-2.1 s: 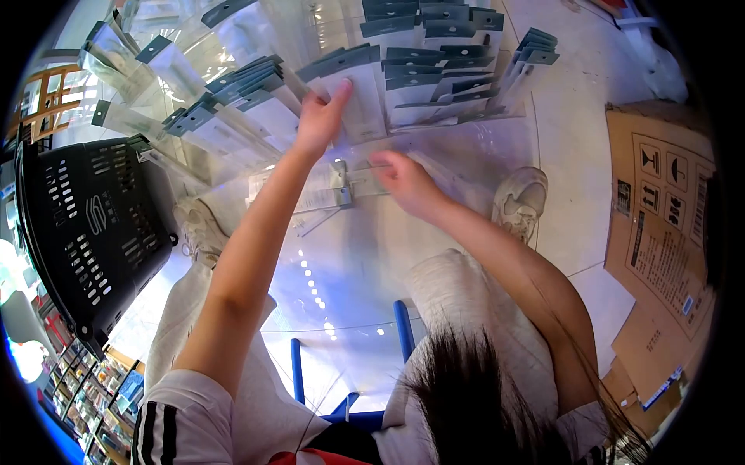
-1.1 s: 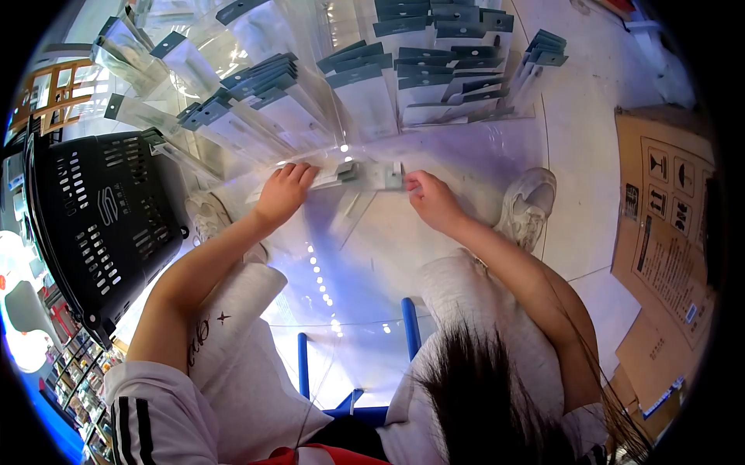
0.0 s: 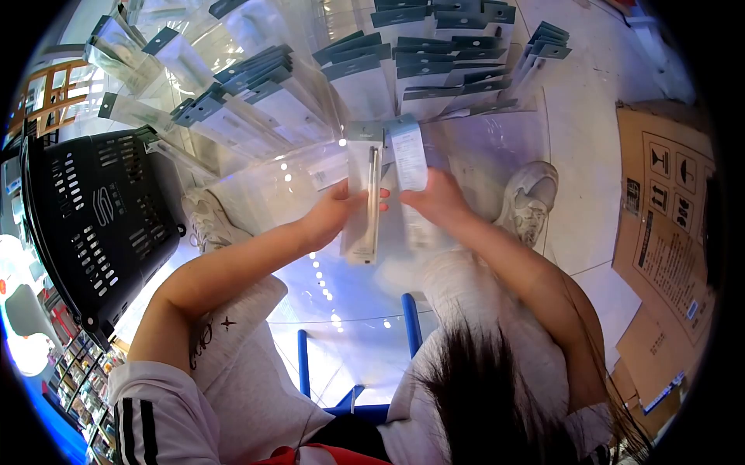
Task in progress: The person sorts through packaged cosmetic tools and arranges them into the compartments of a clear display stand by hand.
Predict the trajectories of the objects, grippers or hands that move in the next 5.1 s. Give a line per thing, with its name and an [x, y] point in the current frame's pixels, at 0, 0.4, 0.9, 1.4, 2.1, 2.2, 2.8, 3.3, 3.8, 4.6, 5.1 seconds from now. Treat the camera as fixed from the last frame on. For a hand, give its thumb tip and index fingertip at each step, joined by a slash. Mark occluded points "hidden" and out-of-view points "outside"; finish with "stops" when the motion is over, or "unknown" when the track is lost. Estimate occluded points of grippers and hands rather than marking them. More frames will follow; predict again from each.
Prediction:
bunch of clear cosmetic tool packets with green headers: [363, 194] [365, 198] [365, 195] [355, 201] [403, 216] [401, 214] [412, 207] [382, 203] [324, 229] hidden hidden
clear packet with short metal tool: [410, 163] [392, 160] [397, 182] [390, 187] [411, 202] [409, 199] [414, 195] [393, 194] [431, 124] hidden hidden
slim clear tool packet with green header: [329, 172] [329, 172] [329, 172] [329, 172] [360, 158] [357, 152] [350, 188] [365, 175] hidden hidden hidden
left hand: [368, 192]/[378, 186] [367, 190]/[374, 186] [368, 187]/[377, 189] [367, 202]/[371, 201] [342, 188]/[346, 165] [337, 181]/[340, 153] [352, 218]/[341, 204] [376, 204]/[367, 188] [326, 227]/[368, 176] unknown
right hand: [403, 195]/[407, 186] [398, 187]/[416, 164] [390, 188]/[386, 183] [383, 199]/[384, 193] [400, 205]/[404, 202] [399, 204]/[404, 201] [403, 197]/[404, 196] [385, 202]/[380, 194] [398, 165]/[387, 112] unknown

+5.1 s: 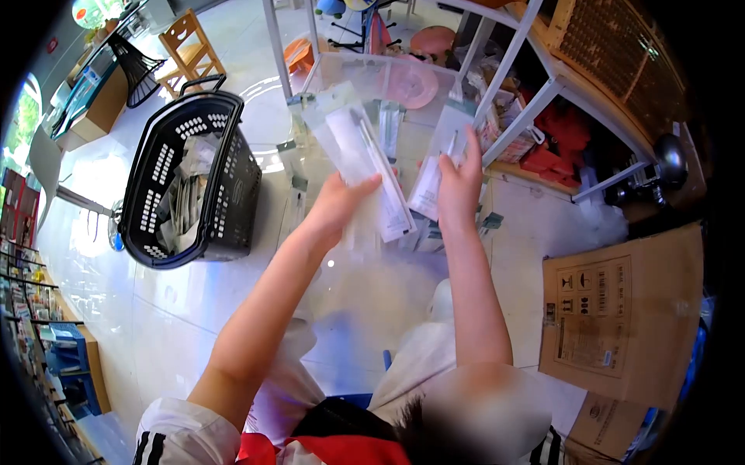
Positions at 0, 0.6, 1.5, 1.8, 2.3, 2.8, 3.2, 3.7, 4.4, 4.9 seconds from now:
bunch of clear cosmetic tool packets with green headers: [361, 163] [317, 156] [270, 165] [254, 157] [277, 154] [283, 157] [281, 155] [280, 160] [257, 159] [247, 164]
clear packet with dark-tipped brush: [442, 160] [419, 178] [376, 160] [368, 211] [384, 215] [371, 221] [377, 213] [356, 186] [318, 195] [325, 218]
left hand: [380, 179]/[386, 170] [339, 179]/[345, 168] [253, 138]/[259, 126] [227, 130]/[231, 124] [253, 122]/[259, 114] [257, 115]/[264, 107] [264, 126]/[274, 115] [268, 105]/[278, 103] [249, 123]/[248, 116] [223, 123]/[223, 116]
right hand: [440, 152]/[444, 133] [422, 162]/[417, 163] [380, 164]/[380, 171] [375, 211]/[380, 211] [375, 231]/[379, 234] [360, 236]/[373, 232] [351, 211]/[361, 216] [371, 182]/[381, 183] [324, 189]/[322, 182] [339, 216]/[338, 212]

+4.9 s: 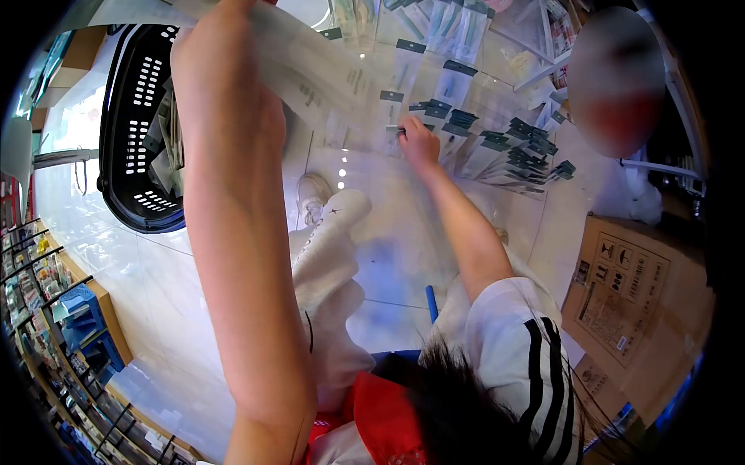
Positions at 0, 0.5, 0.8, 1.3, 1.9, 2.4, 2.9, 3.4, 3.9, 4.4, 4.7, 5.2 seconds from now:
bunch of clear cosmetic tool packets with green headers: [297, 64] [314, 67] [318, 69] [322, 71] [325, 70] [319, 70] [329, 55] [540, 113] [544, 108] [491, 74] [554, 118] [522, 112]
clear packets with silver tool: hidden hidden hidden hidden [418, 127] [411, 123] [411, 91] [576, 226] [603, 142] [601, 137] [620, 122] [576, 145]
left hand: outside outside outside outside outside outside outside [560, 137]/[545, 129] [593, 158]/[575, 133] [552, 95]/[529, 74] [592, 141]/[588, 119] [562, 101]/[549, 87]
right hand: [401, 133]/[401, 127] [405, 146]/[403, 127] [409, 143]/[408, 122] [408, 131]/[407, 125] [424, 105]/[421, 95] [410, 106]/[409, 105] [420, 66]/[419, 58] [640, 164]/[637, 143] [608, 162]/[601, 146] [630, 129]/[604, 118] [618, 142]/[613, 130] [578, 155]/[586, 136]

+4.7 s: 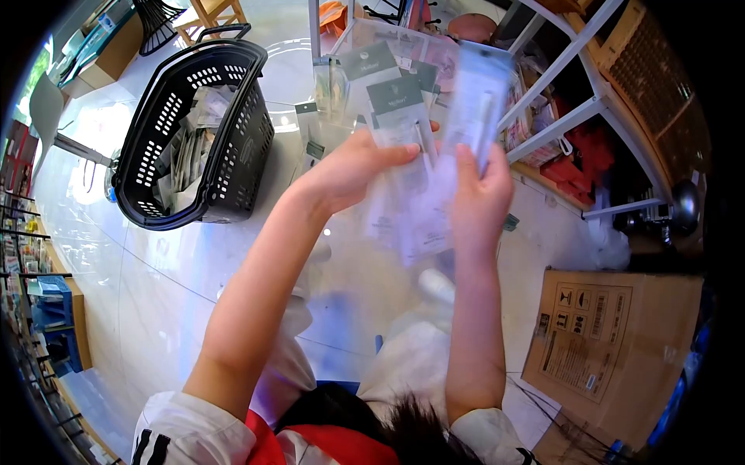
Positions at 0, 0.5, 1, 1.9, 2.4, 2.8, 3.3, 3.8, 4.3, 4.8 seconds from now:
bunch of clear cosmetic tool packets with green headers: [393, 139] [389, 145] [386, 136] [378, 112] [306, 108] [324, 108] [357, 104] [418, 162] [399, 130] [421, 137]
clear packets with silver tool: [468, 134] [437, 162] [468, 160] [435, 164] [391, 192] [391, 205] hidden hidden hidden hidden
left hand: [419, 145]/[432, 137] [410, 130]/[416, 128] [395, 114]/[396, 104] [397, 109]/[408, 113] [299, 67]/[312, 68] [310, 67]/[322, 68] [365, 88]/[373, 86] [422, 137]/[436, 153] [392, 117]/[407, 122] [404, 132]/[425, 136]
right hand: [464, 147]/[467, 143] [436, 167]/[449, 155] [471, 157]/[472, 136] [462, 134]/[436, 131] [401, 186]/[401, 186] [388, 207]/[392, 209] [408, 176]/[401, 194] [467, 151]/[477, 145] [414, 152]/[428, 143] [428, 155]/[443, 148]

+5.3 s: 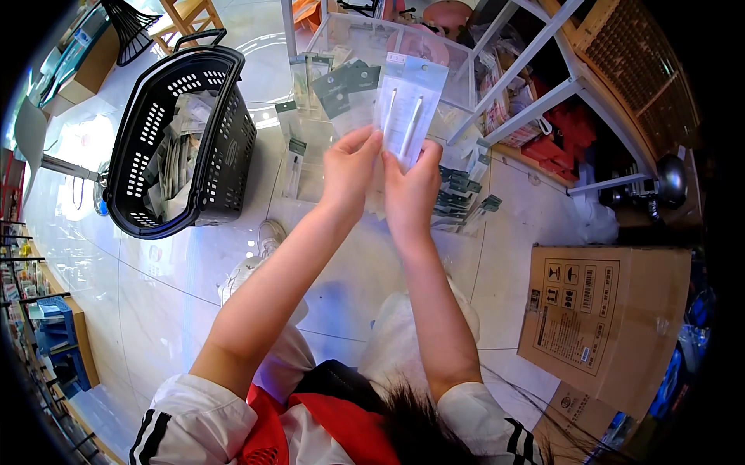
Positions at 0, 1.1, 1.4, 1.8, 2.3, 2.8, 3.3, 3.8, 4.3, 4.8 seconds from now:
bunch of clear cosmetic tool packets with green headers: [378, 128] [379, 124] [385, 125] [362, 119] [378, 125] [374, 118] [358, 126] [389, 133] [372, 164] [341, 163]
clear packet with spoolie brush: hidden hidden hidden hidden hidden [405, 114] [384, 124] [424, 145] [525, 195] [476, 222]
left hand: [375, 133]/[383, 130] [378, 133]/[377, 121] [385, 137]/[373, 100] [371, 125]/[348, 98] [395, 135]/[390, 127] [386, 133]/[380, 123] [367, 131]/[371, 130] [407, 153]/[394, 142] [383, 147]/[377, 140] [346, 145]/[342, 139]
right hand: [387, 151]/[414, 141] [401, 148]/[412, 129] [423, 142]/[432, 128] [444, 143]/[458, 119] [423, 149]/[430, 130] [458, 145]/[470, 132] [374, 149]/[391, 121] [434, 144]/[435, 149] [527, 198]/[531, 200] [478, 223]/[483, 223]

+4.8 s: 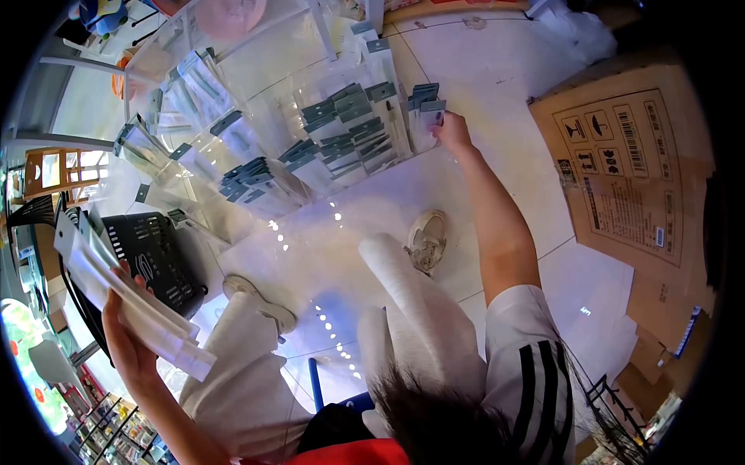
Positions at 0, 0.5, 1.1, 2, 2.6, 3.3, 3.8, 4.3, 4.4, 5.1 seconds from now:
bunch of clear cosmetic tool packets with green headers: [130, 296] [126, 285] [125, 308] [100, 252] [93, 279] [104, 258] [106, 235] [112, 258] [122, 267] [137, 262]
clear packet with spoolie brush: [428, 126] [370, 165] stops
left hand: [109, 291]/[119, 265] [128, 295]/[142, 270] [102, 294]/[102, 256] [109, 274]/[120, 235] [80, 283]/[87, 245] [87, 283]/[75, 246] [102, 278]/[110, 256] [90, 279]/[101, 255] [103, 282]/[120, 257] [105, 289]/[144, 262]
right hand: [429, 127]/[436, 122] [354, 146]/[365, 119] [84, 230]/[103, 209] [119, 284]/[124, 254] [102, 243]/[110, 202] [121, 259]/[119, 215] [122, 236]/[119, 174] [122, 261]/[121, 204] [138, 276]/[131, 234] [136, 265]/[151, 218]

